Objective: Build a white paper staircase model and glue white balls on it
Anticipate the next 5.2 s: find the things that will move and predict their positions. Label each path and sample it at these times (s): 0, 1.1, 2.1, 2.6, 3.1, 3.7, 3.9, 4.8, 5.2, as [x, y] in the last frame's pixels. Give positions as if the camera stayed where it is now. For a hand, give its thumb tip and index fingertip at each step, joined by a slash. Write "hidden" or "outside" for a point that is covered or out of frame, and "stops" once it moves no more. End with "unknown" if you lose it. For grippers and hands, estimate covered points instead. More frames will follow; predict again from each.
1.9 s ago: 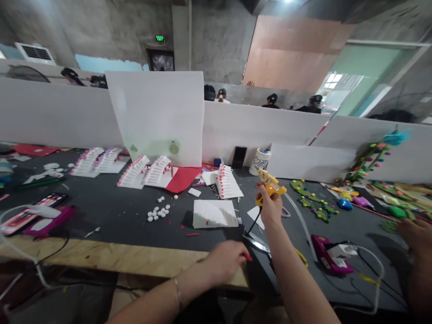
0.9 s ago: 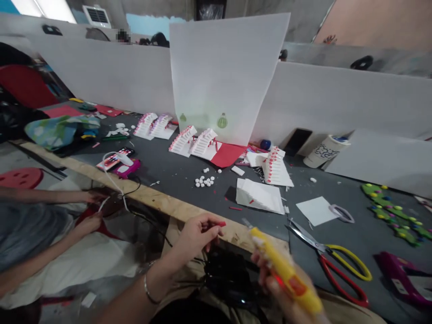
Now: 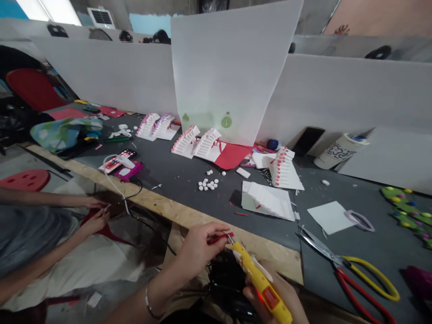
yellow hot glue gun: [262, 286] [266, 277] [422, 208] [375, 202] [345, 197] stops
folded red paper strip: [222, 237] [220, 237] [228, 230] [223, 226] [226, 228] [243, 248] [247, 250] stops
left hand: [228, 240]/[232, 231] [226, 242]/[228, 233] [234, 231]/[227, 230] [229, 227]/[224, 226] [233, 229]/[224, 224] [247, 250]/[238, 239] [252, 252]/[242, 240] [248, 255]/[245, 253] [247, 255]/[244, 254]
right hand: [245, 287]/[244, 281] [252, 280]/[252, 278] [426, 192]/[398, 202] unknown

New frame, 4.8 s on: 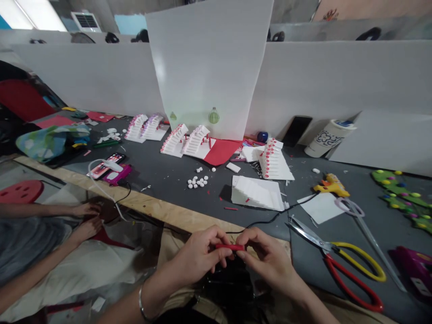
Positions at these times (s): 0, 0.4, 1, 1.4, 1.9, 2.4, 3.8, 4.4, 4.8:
folded red paper strip: [229, 248] [230, 246] [247, 225] [231, 198] [235, 194] [235, 193] [236, 195] [230, 194] hidden
left hand: [231, 251]/[230, 249] [231, 251]/[228, 249] [251, 230]/[246, 230] [234, 202]/[234, 202] [237, 198]/[236, 200] [236, 198]/[238, 199] [238, 197]/[242, 198] [226, 197]/[233, 195] [228, 204]/[236, 203]
right hand: [237, 250]/[239, 249] [236, 252]/[236, 238] [252, 229]/[250, 227] [263, 204]/[260, 201] [261, 200]/[256, 195] [251, 198]/[247, 186] [251, 197]/[247, 187] [262, 208]/[262, 194] [280, 214]/[277, 199]

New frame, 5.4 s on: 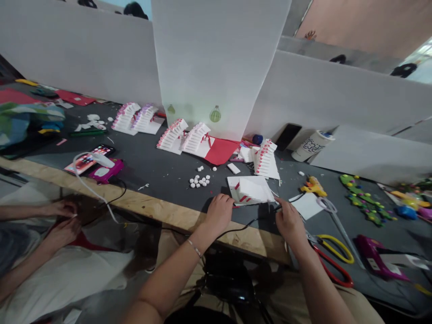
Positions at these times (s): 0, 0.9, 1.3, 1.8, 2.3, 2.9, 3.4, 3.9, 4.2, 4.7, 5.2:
folded red paper strip: hidden hidden hidden hidden hidden [236, 194] [233, 193] [230, 195] [222, 196] stops
thin red paper strip: [239, 211] [239, 211] [239, 211] [239, 211] [239, 211] [239, 211] [239, 211] [239, 211] [239, 211] [236, 212] [253, 216]
left hand: [231, 206]/[234, 205] [234, 203]/[234, 203] [234, 203]/[233, 200] [233, 201]/[233, 196] [238, 199]/[236, 197] [236, 196]/[239, 196] [233, 196]/[234, 197] [232, 200]/[231, 198] [225, 202]/[222, 198] [218, 193]/[221, 191] [246, 216]/[248, 217]
right hand: [280, 213]/[273, 200] [269, 221]/[261, 223] [274, 207]/[269, 198] [269, 205]/[265, 199] [268, 202]/[266, 196] [266, 202]/[265, 196] [266, 202]/[264, 196] [270, 203]/[267, 196] [262, 209]/[256, 207] [242, 213]/[239, 214] [257, 214]/[255, 215]

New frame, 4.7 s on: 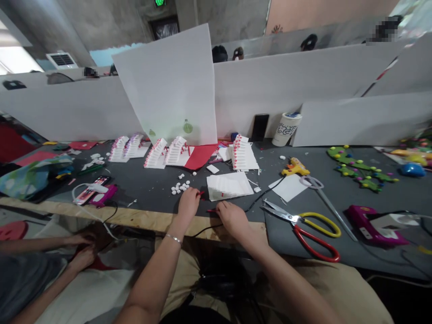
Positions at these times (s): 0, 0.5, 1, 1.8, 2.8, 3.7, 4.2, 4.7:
thin red paper strip: [212, 211] [223, 210] [226, 199] [223, 196] [219, 193] [220, 195] stops
left hand: [198, 196]/[201, 194] [220, 213]/[223, 213] [227, 202]/[229, 201] [223, 196]/[224, 196] [220, 195]/[223, 196] [222, 197]/[224, 197] stops
right hand: [220, 210]/[219, 212] [229, 208]/[228, 210] [249, 195]/[242, 191] [246, 198]/[239, 193] [245, 199]/[239, 194] [299, 230]/[297, 229] [307, 235]/[306, 233] [308, 238]/[315, 239]

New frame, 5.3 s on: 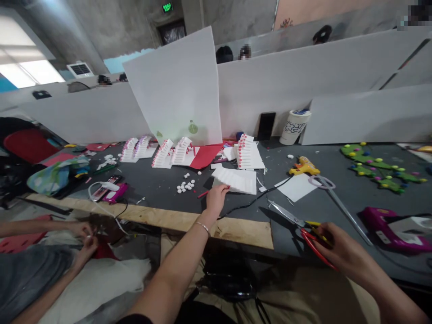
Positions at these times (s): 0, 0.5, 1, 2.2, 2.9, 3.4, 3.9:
red and yellow handled scissors: [304, 226] [303, 225] hidden [254, 205] [254, 206] [256, 210] [261, 228]

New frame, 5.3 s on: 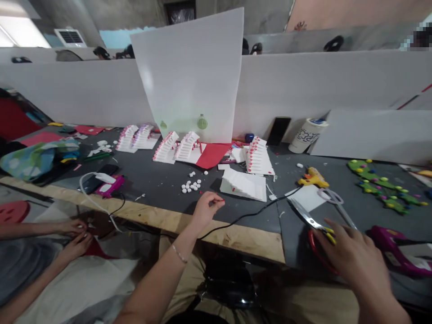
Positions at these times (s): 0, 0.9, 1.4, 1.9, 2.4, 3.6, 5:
thin red paper strip: [217, 201] [233, 191] [234, 192] [235, 191] [233, 192] hidden hidden
left hand: [224, 202]/[222, 203] [235, 192]/[238, 193] [236, 193]/[238, 193] [235, 192]/[239, 193] [234, 194]/[237, 194] stops
right hand: [311, 227]/[313, 218] [248, 194]/[246, 184] stops

